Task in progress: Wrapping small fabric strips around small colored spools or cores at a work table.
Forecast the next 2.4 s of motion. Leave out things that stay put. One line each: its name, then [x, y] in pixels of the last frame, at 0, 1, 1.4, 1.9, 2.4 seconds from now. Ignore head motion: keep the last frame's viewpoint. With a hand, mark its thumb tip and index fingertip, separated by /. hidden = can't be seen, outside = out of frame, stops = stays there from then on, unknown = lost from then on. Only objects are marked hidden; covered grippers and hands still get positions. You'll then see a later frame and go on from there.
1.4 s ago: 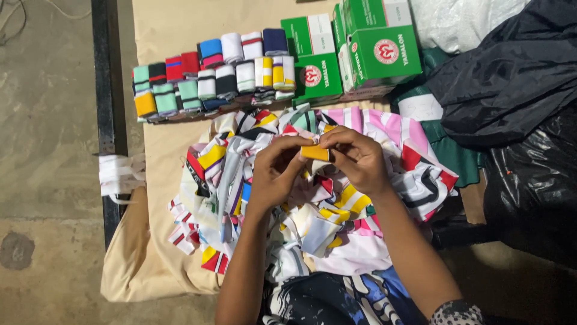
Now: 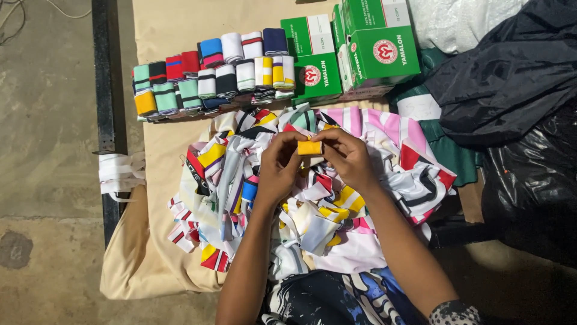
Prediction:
right hand: [324, 147]/[316, 141] [315, 145]/[312, 133] [311, 151]/[308, 151] [323, 148]/[318, 140] [321, 146]/[316, 137]

